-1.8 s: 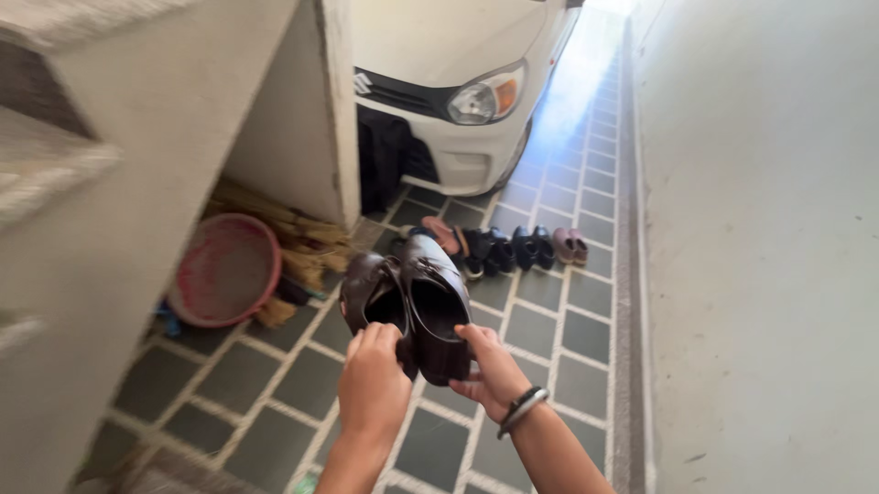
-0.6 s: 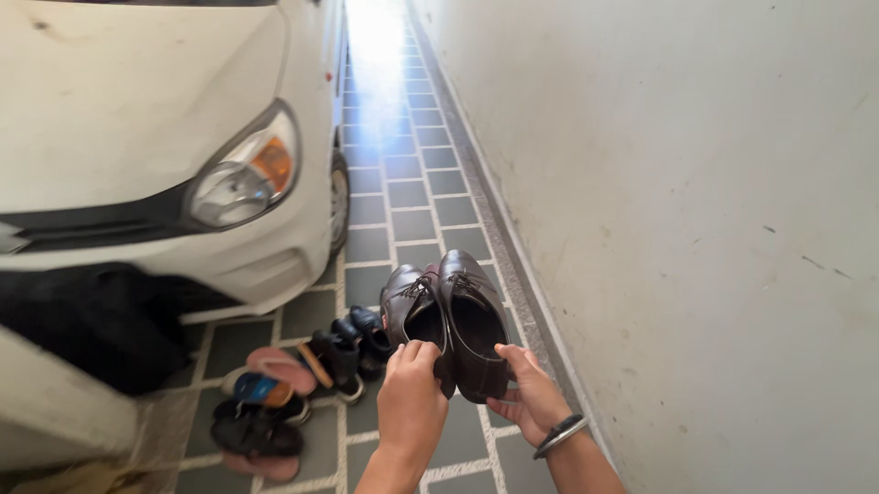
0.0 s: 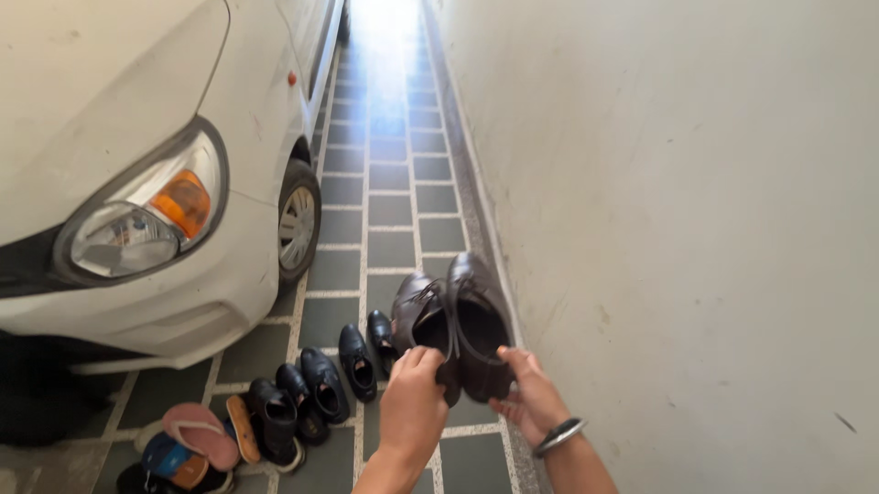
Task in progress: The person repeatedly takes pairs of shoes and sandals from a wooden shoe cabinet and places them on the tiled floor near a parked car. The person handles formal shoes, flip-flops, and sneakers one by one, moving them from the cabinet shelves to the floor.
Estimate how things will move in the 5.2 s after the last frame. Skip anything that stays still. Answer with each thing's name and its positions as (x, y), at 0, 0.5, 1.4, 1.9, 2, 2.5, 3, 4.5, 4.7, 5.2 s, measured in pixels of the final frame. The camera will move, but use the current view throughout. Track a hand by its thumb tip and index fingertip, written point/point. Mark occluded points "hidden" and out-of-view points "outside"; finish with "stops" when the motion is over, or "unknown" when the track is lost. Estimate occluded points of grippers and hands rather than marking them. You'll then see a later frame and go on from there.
dark brown formal shoe: (424, 327) (410, 314) (287, 310) (286, 326) (284, 326) (257, 317) (257, 317) hidden hidden hidden
dark brown formal shoe: (479, 324) (464, 312) (326, 301) (317, 321) (314, 321) (293, 308) (293, 308) hidden hidden hidden
left hand: (438, 385)/(440, 363) (419, 369)/(420, 341) (295, 348)/(298, 331) (303, 352)/(302, 344) (306, 353)/(305, 347) (301, 340)/(299, 334) (265, 321)/(258, 318) (198, 263)/(164, 270) (215, 319)/(188, 336) (373, 471)/outside
right hand: (504, 349)/(500, 354) (485, 330)/(483, 336) (342, 314)/(344, 319) (335, 332)/(336, 333) (332, 331)/(331, 333) (317, 323)/(316, 323) (276, 305)/(267, 309) (197, 233)/(180, 232) (209, 278)/(197, 280) (352, 450)/(359, 467)

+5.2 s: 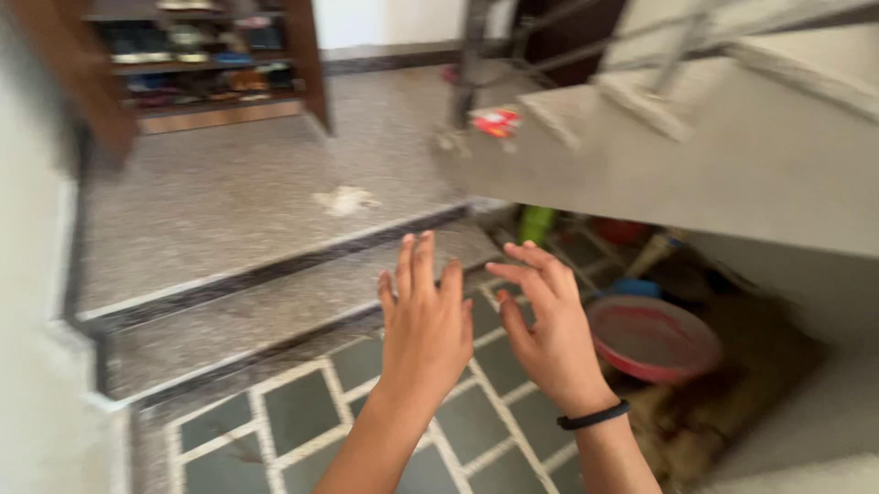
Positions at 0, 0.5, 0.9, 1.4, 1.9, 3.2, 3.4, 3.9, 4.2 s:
left hand: (469, 305)/(455, 261) (246, 191)/(230, 160) (213, 107)/(214, 66) (214, 21)/outside outside outside outside outside outside
right hand: (503, 298)/(494, 267) (293, 204)/(273, 177) (272, 98)/(253, 71) (267, 37)/outside outside outside outside outside outside

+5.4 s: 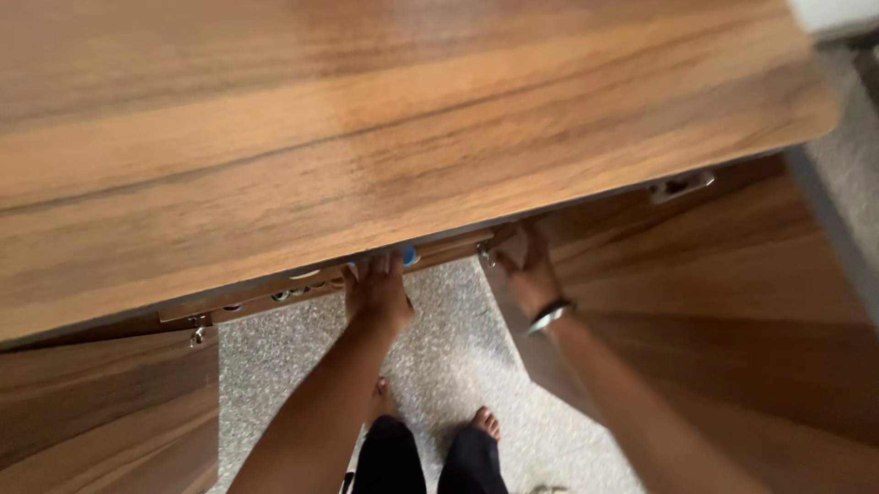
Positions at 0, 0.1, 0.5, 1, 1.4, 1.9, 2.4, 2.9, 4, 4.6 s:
dusty pink flip-flop: hidden hidden hidden hidden hidden hidden hidden (428, 297) outside hidden
dusty pink flip-flop: hidden hidden hidden hidden hidden hidden hidden (492, 311) outside hidden
left hand: (404, 306)/(394, 249) (394, 304)/(380, 256) (384, 298)/(382, 253) (380, 299)/(380, 259) (353, 341)/(346, 304) (347, 388)/(328, 362) (367, 335)/(348, 330) (438, 363)/(431, 345) outside unknown
right hand: (498, 253)/(517, 220) (496, 242)/(519, 211) (480, 247)/(484, 223) (480, 249)/(483, 228) (480, 253)/(485, 236) (450, 308)/(456, 293) (461, 325)/(467, 311) (493, 371)/(489, 349) unknown

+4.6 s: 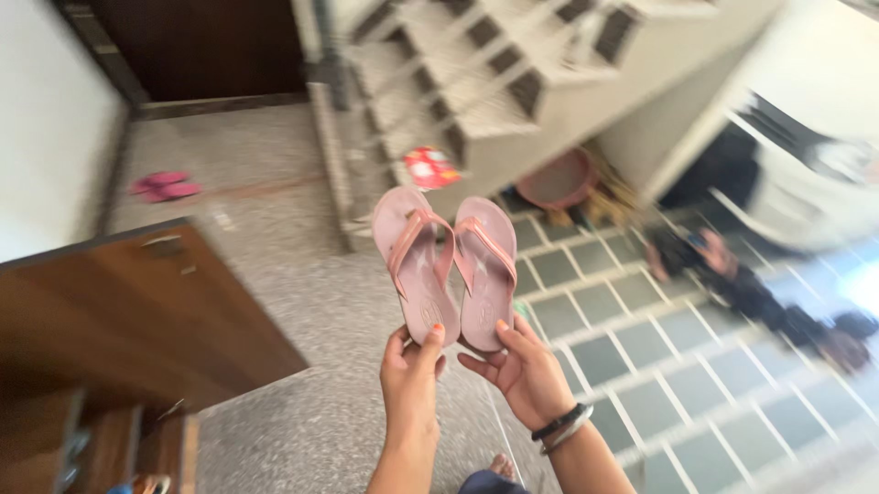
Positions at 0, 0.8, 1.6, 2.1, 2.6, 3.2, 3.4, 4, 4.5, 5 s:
dusty pink flip-flop: (416, 266) (641, 166) (770, 164) (796, 125) (797, 102) (800, 86) (795, 92) (784, 130) (754, 173) (732, 194)
dusty pink flip-flop: (485, 273) (697, 196) (812, 193) (823, 148) (825, 119) (841, 105) (833, 119) (811, 143) (773, 180) (753, 198)
left hand: (434, 329)/(424, 323) (643, 227)/(623, 225) (750, 192)/(744, 201) (774, 148)/(768, 159) (774, 119)/(770, 128) (778, 103)/(773, 112) (778, 109)/(773, 117) (772, 153)/(769, 160) (753, 192)/(749, 196) (732, 215)/(729, 220)
right hand: (503, 324)/(486, 299) (712, 239)/(696, 225) (806, 215)/(797, 215) (818, 165)/(806, 164) (823, 134)/(812, 136) (839, 123)/(833, 126) (838, 134)/(828, 138) (820, 159)/(812, 162) (776, 194)/(770, 195) (752, 215)/(746, 216)

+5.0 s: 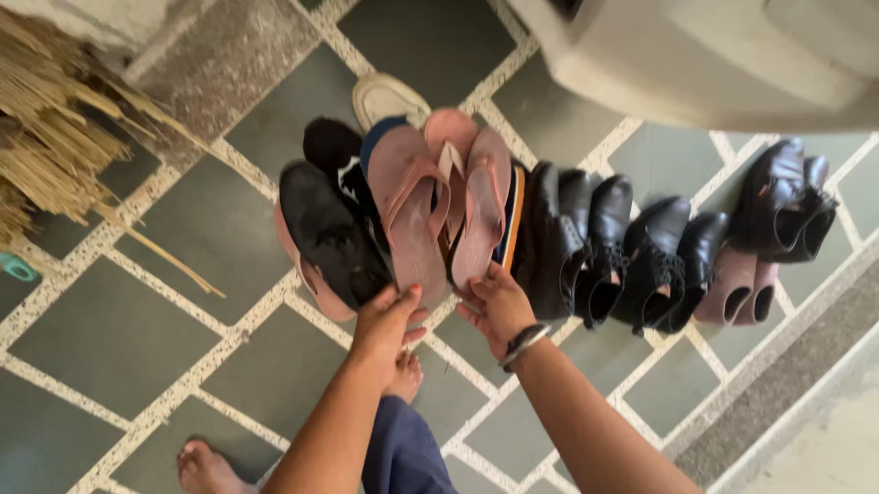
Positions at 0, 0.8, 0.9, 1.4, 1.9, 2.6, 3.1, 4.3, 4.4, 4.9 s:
dusty pink flip-flop: (482, 209) (565, 215) (565, 215) hidden hidden hidden hidden hidden hidden hidden
left hand: (416, 292)/(420, 288) outside/(247, 432) unknown
right hand: (474, 279)/(469, 262) (512, 378)/(502, 334) (499, 468)/(486, 401) unknown

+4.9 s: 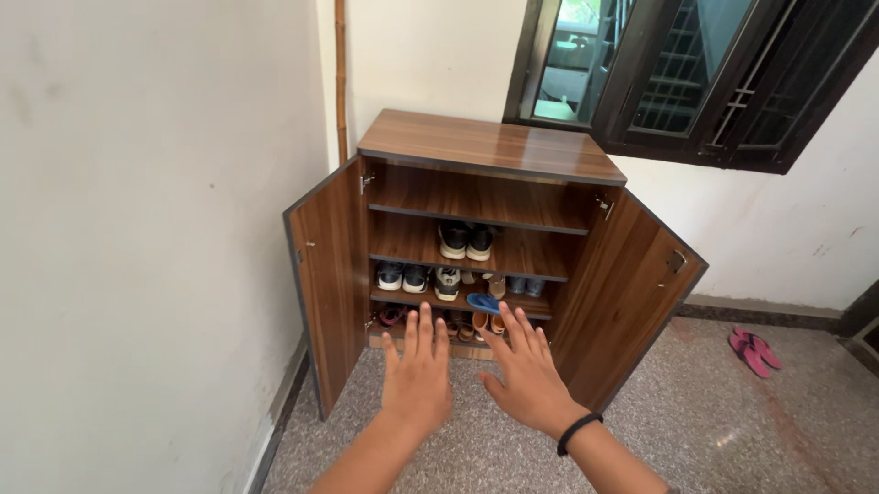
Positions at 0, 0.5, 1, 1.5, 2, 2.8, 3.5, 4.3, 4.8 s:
black shoe with red detail: hidden hidden hidden hidden hidden hidden (489, 246) (518, 256) (525, 258)
left hand: (441, 384)/(437, 320) (470, 309)/(468, 263) (475, 255)/(471, 229) (460, 259)/(460, 241) (465, 265)/(465, 240) (463, 261)/(455, 242) (476, 242)/(473, 242) (511, 250)/(508, 249) (515, 260)/(517, 239)
right hand: (483, 377)/(483, 328) (504, 286)/(504, 255) (496, 231)/(494, 215) (484, 240)/(488, 229) (483, 257)/(495, 238) (481, 245)/(485, 243) (481, 243)/(485, 241) (521, 254)/(523, 255) (524, 266)/(521, 267)

